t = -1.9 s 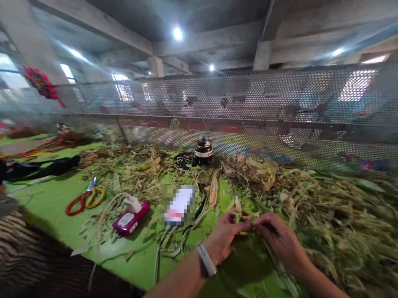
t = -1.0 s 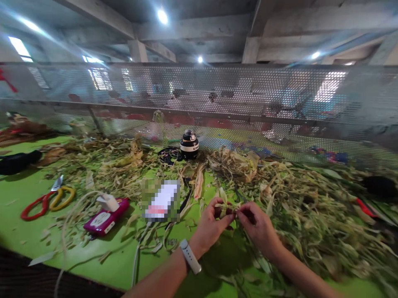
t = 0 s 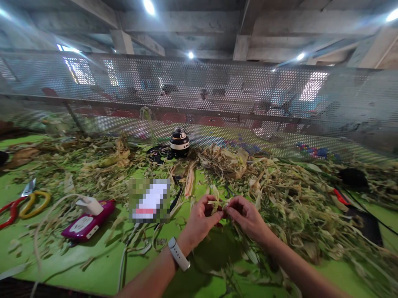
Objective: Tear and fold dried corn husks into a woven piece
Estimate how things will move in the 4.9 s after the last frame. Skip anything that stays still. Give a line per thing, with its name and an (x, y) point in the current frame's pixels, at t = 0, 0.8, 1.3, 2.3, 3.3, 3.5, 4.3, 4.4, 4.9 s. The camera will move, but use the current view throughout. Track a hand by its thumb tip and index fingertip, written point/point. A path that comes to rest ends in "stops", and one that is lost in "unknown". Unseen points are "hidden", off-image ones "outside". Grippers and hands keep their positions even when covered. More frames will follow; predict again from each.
woven corn husk strip: (219, 204) (219, 205) (220, 203) (218, 205) (217, 205) (218, 206) (224, 207) (224, 206) (227, 208)
left hand: (226, 213)/(217, 202) (227, 212)/(216, 200) (225, 210)/(214, 199) (224, 210)/(220, 200) (225, 209)/(216, 200) (224, 210)/(217, 203) (223, 206)/(224, 206) (224, 206)/(223, 203) (226, 208)/(225, 210)
right hand: (227, 208)/(229, 211) (227, 207)/(231, 212) (230, 203)/(233, 210) (228, 208)/(228, 212) (226, 209)/(222, 209) (227, 210)/(223, 212) (232, 202)/(230, 205) stops

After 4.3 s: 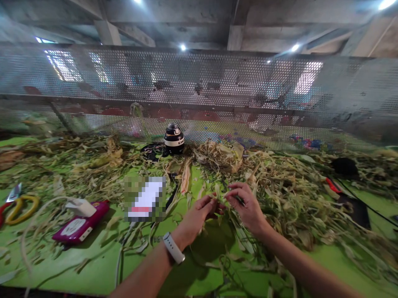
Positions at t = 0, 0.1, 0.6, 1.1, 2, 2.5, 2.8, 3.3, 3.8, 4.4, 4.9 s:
left hand: (219, 200)/(221, 200) (220, 201)/(219, 197) (222, 202)/(221, 204) (223, 204)/(221, 202) (224, 206)/(225, 206) (222, 208)/(225, 210) (224, 207)/(225, 211) (219, 202)/(218, 204) (223, 206)/(225, 211) stops
right hand: (228, 196)/(226, 199) (227, 196)/(226, 199) (230, 194)/(229, 197) (231, 193)/(230, 197) (225, 200)/(225, 204) (224, 202)/(224, 205) (222, 202)/(223, 204) (229, 208)/(222, 208) (225, 202)/(224, 205) (224, 204)/(224, 208) (224, 205)/(223, 209)

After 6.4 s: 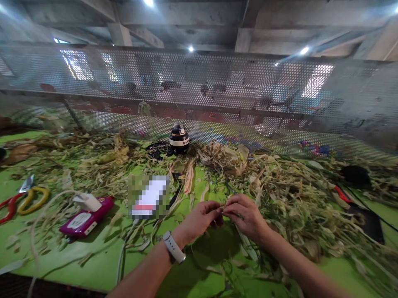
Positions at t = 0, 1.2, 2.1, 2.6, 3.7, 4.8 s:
woven corn husk strip: (222, 209) (223, 213) (224, 211) (226, 219) (228, 202) (221, 200)
left hand: (227, 211)/(224, 217) (227, 218)/(225, 217) (225, 219)/(221, 222) (222, 227)/(222, 227) (213, 201)/(214, 197) (221, 201)/(221, 209)
right hand: (226, 212)/(224, 214) (227, 213)/(224, 205) (226, 211)/(227, 207) (229, 217)/(224, 212) (239, 203)/(233, 202) (228, 213)/(225, 201)

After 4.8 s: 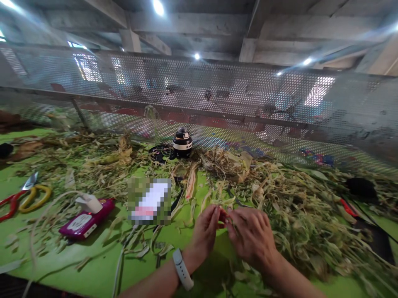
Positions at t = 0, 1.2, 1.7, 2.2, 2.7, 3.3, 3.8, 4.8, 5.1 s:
left hand: (224, 210)/(223, 217) (225, 213)/(220, 224) (229, 225)/(230, 229) (227, 216)/(225, 227) (231, 222)/(229, 235) (231, 225)/(232, 237) (232, 222)/(231, 234) (230, 218)/(229, 232) (227, 213)/(226, 225)
right hand: (230, 222)/(228, 209) (232, 221)/(226, 219) (231, 216)/(228, 217) (235, 213)/(232, 205) (230, 220)/(229, 219) (231, 220)/(228, 219) (233, 220)/(225, 220) (233, 219)/(226, 208) (237, 211)/(232, 199)

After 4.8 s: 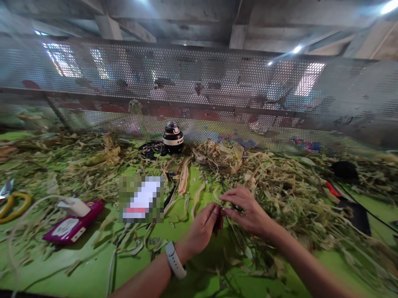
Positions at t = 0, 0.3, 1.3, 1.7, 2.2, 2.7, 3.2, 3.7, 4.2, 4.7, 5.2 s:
woven corn husk strip: (220, 204) (222, 203) (223, 201) (186, 171) (220, 211) (222, 209) (223, 210) (220, 214) (225, 208) (227, 221) (218, 207)
left hand: (222, 208)/(221, 221) (219, 204)/(219, 215) (214, 213)/(210, 221) (185, 188)/(177, 188) (220, 207)/(221, 214) (217, 204)/(215, 210) (222, 211)/(218, 220) (222, 209)/(218, 218) (221, 212)/(220, 223) (231, 244)/(230, 259) (212, 207)/(214, 216)
right hand: (226, 209)/(218, 199) (229, 201)/(224, 190) (240, 194)/(234, 195) (235, 194)/(236, 193) (229, 209)/(227, 206) (234, 209)/(236, 214) (246, 203)/(249, 209) (227, 227)/(227, 222) (238, 208)/(240, 214) (223, 204)/(227, 204) (230, 222)/(225, 226)

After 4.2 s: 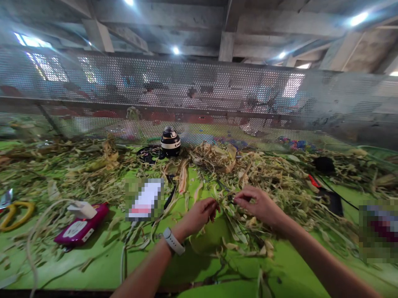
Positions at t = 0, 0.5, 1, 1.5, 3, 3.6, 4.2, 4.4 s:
woven corn husk strip: (223, 201) (225, 211) (216, 201) (216, 194) (216, 197) stops
left hand: (219, 204)/(219, 215) (229, 228)/(228, 241) (211, 201)/(213, 209) (213, 203)/(215, 210) (210, 206)/(216, 206) (214, 205)/(218, 211) (216, 197)/(217, 206) (213, 196)/(215, 205)
right hand: (234, 199)/(236, 205) (221, 197)/(224, 197) (227, 212)/(223, 217) (215, 194)/(219, 201) (217, 201)/(224, 213) (217, 206)/(225, 216) (222, 201)/(220, 206) (221, 207)/(219, 212)

